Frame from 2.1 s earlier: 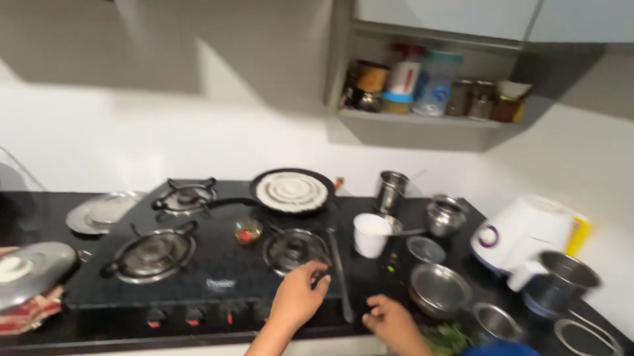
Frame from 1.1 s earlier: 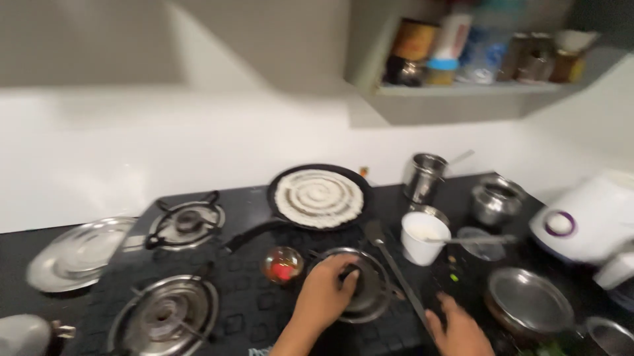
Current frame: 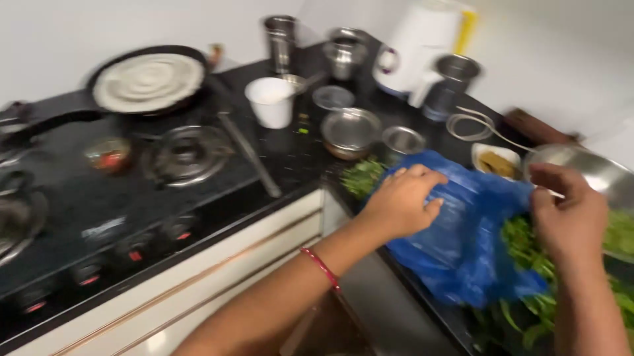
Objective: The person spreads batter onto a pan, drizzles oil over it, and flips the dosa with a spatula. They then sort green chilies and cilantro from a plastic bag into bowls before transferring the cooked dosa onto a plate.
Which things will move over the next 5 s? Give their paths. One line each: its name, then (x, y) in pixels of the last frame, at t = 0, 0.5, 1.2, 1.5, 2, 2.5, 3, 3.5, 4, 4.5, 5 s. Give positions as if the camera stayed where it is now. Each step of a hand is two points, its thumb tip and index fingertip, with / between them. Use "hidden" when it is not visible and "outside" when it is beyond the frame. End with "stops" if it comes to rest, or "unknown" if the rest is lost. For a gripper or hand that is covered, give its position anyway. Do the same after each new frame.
blue plastic bag: (466, 232) (487, 227) (515, 217) (521, 213) (507, 197) (485, 194) (470, 190) (459, 189) (448, 185) (450, 184) (449, 193)
bunch of green chilies: (530, 277) (530, 277) (580, 300) (587, 282) (630, 278) (630, 278) (592, 279) (532, 247) (523, 278) (510, 271) (522, 296)
left hand: (440, 204)/(444, 183) (506, 264)/(498, 251) (453, 267)/(481, 231) (460, 261)/(487, 216) (475, 241)/(505, 207) (475, 238)/(500, 217) (482, 240)/(497, 225) (468, 233)/(497, 199) (465, 223)/(486, 182) (464, 230)/(490, 192) (464, 242)/(494, 206)
right hand: (533, 193)/(528, 177) (538, 320)/(603, 281) (555, 317)/(581, 290) (542, 285)/(559, 256) (466, 223)/(465, 210) (606, 301)/outside (576, 307)/(613, 306) (507, 250)/(520, 229) (519, 223)/(510, 217) (500, 232)/(517, 222) (490, 304)/(523, 249)

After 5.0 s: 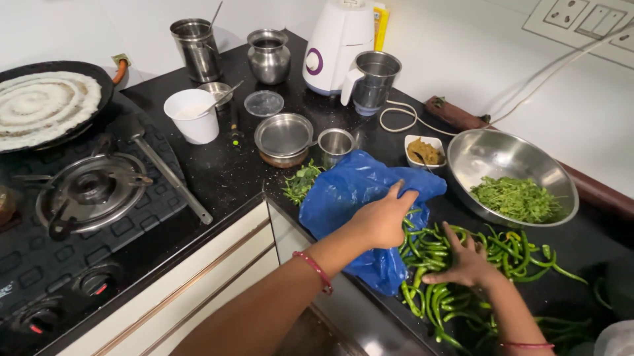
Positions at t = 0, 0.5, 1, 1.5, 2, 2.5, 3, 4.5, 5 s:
bunch of green chilies: (451, 265) (452, 245) (475, 283) (475, 283) (475, 283) (485, 273) (480, 268) (453, 264) (484, 276)
left hand: (392, 231)/(413, 192) (397, 225)/(417, 186) (406, 217)/(428, 176) (410, 218)/(434, 199) (436, 246)/(430, 243) (420, 250)/(425, 236) (411, 241)/(420, 225) (403, 234)/(419, 199) (411, 233)/(425, 196)
right hand: (426, 279)/(446, 222) (452, 253)/(466, 222) (395, 193)/(393, 177) (450, 231)/(443, 217) (419, 306)/(441, 255) (424, 317)/(433, 255) (415, 293)/(433, 241) (436, 226)/(435, 222) (448, 217)/(442, 205)

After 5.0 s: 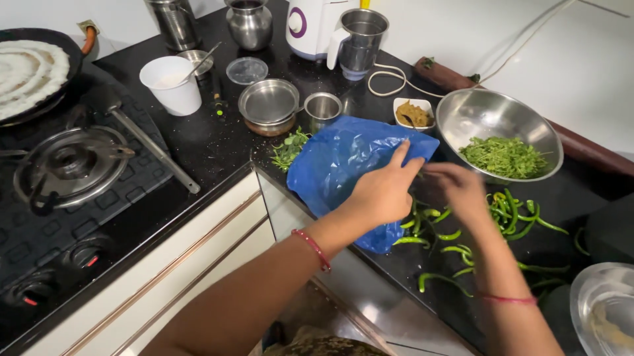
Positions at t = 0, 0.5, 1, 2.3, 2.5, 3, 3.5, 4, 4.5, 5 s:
blue plastic bag: (349, 168) (352, 167) (356, 169) (360, 174) (354, 174) (358, 212) (358, 212) hidden hidden hidden
long steel spatula: (146, 140) (146, 140) (146, 140) (146, 140) (146, 140) (146, 140) (142, 151) (174, 106) (79, 38) (122, 63)
bunch of green chilies: (466, 232) (466, 232) (486, 232) (424, 214) (417, 218) (422, 223) hidden hidden hidden hidden
left hand: (404, 196)/(418, 158) (415, 188)/(421, 168) (413, 188)/(416, 172) (400, 204)/(411, 177) (397, 197)/(409, 163) (392, 199)/(401, 173) (126, 185)/(129, 175) outside outside outside
right hand: (441, 181)/(435, 170) (538, 208)/(573, 225) (523, 203)/(542, 212) (402, 180)/(413, 167) (380, 174)/(379, 165) (432, 159)/(431, 150) (201, 185)/(193, 157) (229, 131)/(223, 119) (130, 39)/(131, 40) (175, 48)/(175, 47)

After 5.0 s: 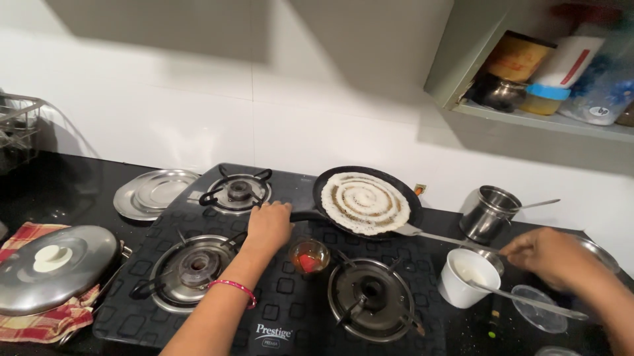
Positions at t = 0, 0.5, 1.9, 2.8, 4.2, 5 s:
long steel spatula: (451, 240) (424, 225) (378, 213) (447, 292) (415, 315) (415, 315)
left hand: (291, 226)/(285, 212) (284, 216)/(287, 211) (300, 208)/(299, 192) (325, 264)/(327, 246) outside outside
right hand: (508, 262)/(504, 256) (446, 245)/(444, 241) (411, 238)/(408, 233) (453, 344)/(463, 331) outside unknown

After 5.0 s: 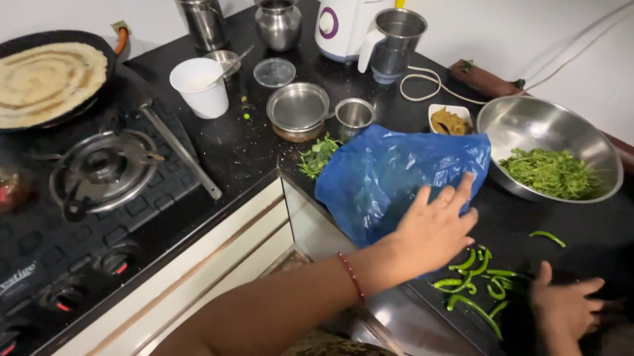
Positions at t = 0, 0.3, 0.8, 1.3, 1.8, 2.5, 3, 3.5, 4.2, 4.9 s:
blue plastic bag: (396, 183) (395, 185) (398, 187) (385, 184) (384, 190) (388, 191) (390, 192) (387, 192) (389, 186) (391, 185)
bunch of green chilies: (480, 279) (480, 279) (492, 282) (491, 247) (479, 234) (471, 214) (469, 224) (518, 262) stops
left hand: (471, 245)/(473, 214) (453, 229)/(455, 212) (453, 228)/(463, 210) (430, 211)/(445, 195) (411, 207)/(425, 181) (418, 204)/(430, 165) (429, 177)/(440, 132) (414, 192)/(427, 139) (431, 188)/(443, 143) (481, 215)/(485, 204)
right hand: (546, 267)/(607, 290) (549, 255)/(615, 281) (516, 251)/(559, 265) (460, 309)/(486, 259) (441, 266)/(445, 212) (466, 221)/(474, 197) (393, 165)/(392, 150) (458, 213)/(463, 180) (409, 180)/(416, 160) (489, 221)/(479, 204)

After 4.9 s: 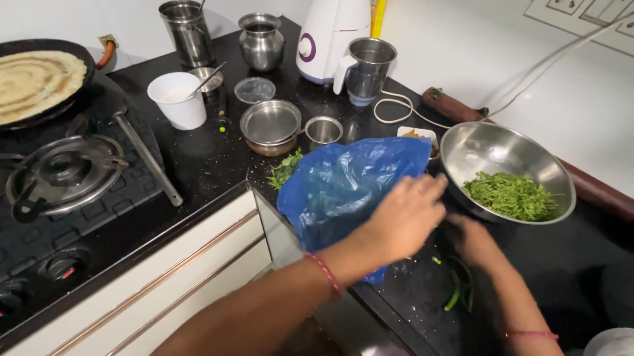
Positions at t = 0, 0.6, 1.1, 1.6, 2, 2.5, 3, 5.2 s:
blue plastic bag: (347, 193) (347, 193) (355, 197) (349, 195) (343, 199) (353, 208) (355, 205) (475, 220)
bunch of green chilies: (380, 232) (380, 232) (380, 232) (380, 232) (380, 232) (380, 232) (343, 207) hidden
left hand: (427, 221)/(432, 211) (408, 257)/(411, 252) (406, 231)/(413, 222) (389, 211)/(390, 207) (388, 194)/(390, 171) (359, 179)/(362, 166) (341, 167)/(344, 136) (457, 232)/(468, 217)
right hand: (451, 234)/(442, 217) (459, 275)/(462, 254) (440, 251)/(447, 250) (424, 240)/(425, 232) (375, 176)/(369, 169) (409, 214)/(407, 224) (416, 202)/(413, 205) (490, 211)/(497, 210)

